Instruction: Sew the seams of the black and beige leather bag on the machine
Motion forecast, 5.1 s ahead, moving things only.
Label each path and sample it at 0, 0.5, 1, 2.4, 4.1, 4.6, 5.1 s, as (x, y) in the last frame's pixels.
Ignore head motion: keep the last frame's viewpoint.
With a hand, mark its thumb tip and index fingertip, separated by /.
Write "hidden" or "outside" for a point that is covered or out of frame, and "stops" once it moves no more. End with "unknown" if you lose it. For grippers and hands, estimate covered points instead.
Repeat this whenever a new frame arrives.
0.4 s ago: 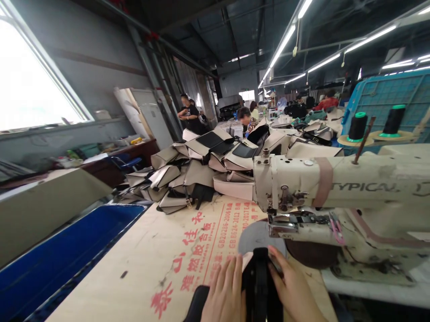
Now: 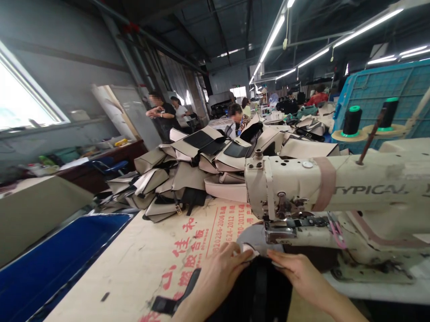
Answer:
black and beige leather bag: (255, 293) (266, 289) (263, 287) (257, 305) (220, 238) (217, 240) (223, 252)
left hand: (242, 266)/(253, 254) (258, 262)/(263, 262) (257, 264)/(266, 253) (250, 272)/(256, 259) unknown
right hand: (280, 269)/(265, 255) (275, 269)/(266, 260) (270, 265)/(270, 272) (268, 255)/(265, 258) (267, 236)/(262, 238) stops

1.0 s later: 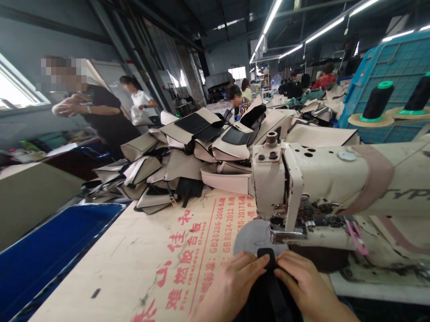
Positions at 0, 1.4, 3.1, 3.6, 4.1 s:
black and beige leather bag: (267, 293) (261, 314) (217, 236) (213, 239) (221, 250)
left hand: (262, 273)/(273, 260) (253, 282)/(260, 265) unknown
right hand: (277, 272)/(275, 278) (274, 261)/(270, 263) (272, 236)/(265, 236) (271, 239)/(268, 239) (273, 237)/(266, 236)

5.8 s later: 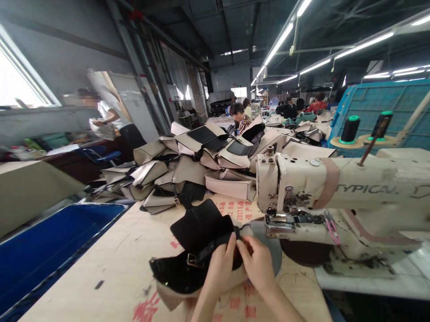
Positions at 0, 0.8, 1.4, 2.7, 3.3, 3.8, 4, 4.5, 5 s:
black and beige leather bag: (202, 258) (190, 260) stops
pink thread snips: (331, 230) (331, 230) (331, 230) (331, 224) (309, 273) (288, 264) (294, 263) (295, 237) (296, 227)
left hand: (236, 239)/(236, 257) (256, 271)/(267, 256) (279, 264)/(286, 267) unknown
right hand: (241, 243)/(240, 244) (275, 262)/(270, 264) (307, 258)/(301, 267) (331, 230)/(340, 224) (317, 277)/(298, 275) (293, 268)/(287, 270) (293, 268)/(288, 262) (280, 235)/(279, 239) (282, 222)/(281, 224)

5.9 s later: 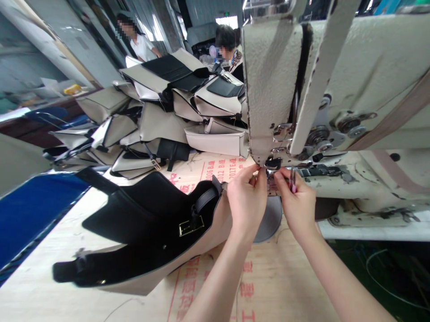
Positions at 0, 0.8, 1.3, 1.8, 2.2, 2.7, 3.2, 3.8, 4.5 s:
pink thread snips: (293, 182) (288, 206) (276, 189) (290, 188) (295, 187) (298, 186) (298, 186) (287, 187) (295, 186)
left hand: (263, 172)/(265, 172) (258, 216)/(273, 196) (257, 195)/(264, 190) (257, 182)/(261, 181) (256, 184)/(260, 178) stops
right hand: (279, 176)/(275, 175) (269, 204)/(272, 211) (267, 190)/(265, 190) (279, 184)/(281, 181) (283, 183)/(287, 182) (287, 183)/(289, 183) (285, 182)/(290, 182) (275, 182)/(282, 182) (279, 180)/(288, 181)

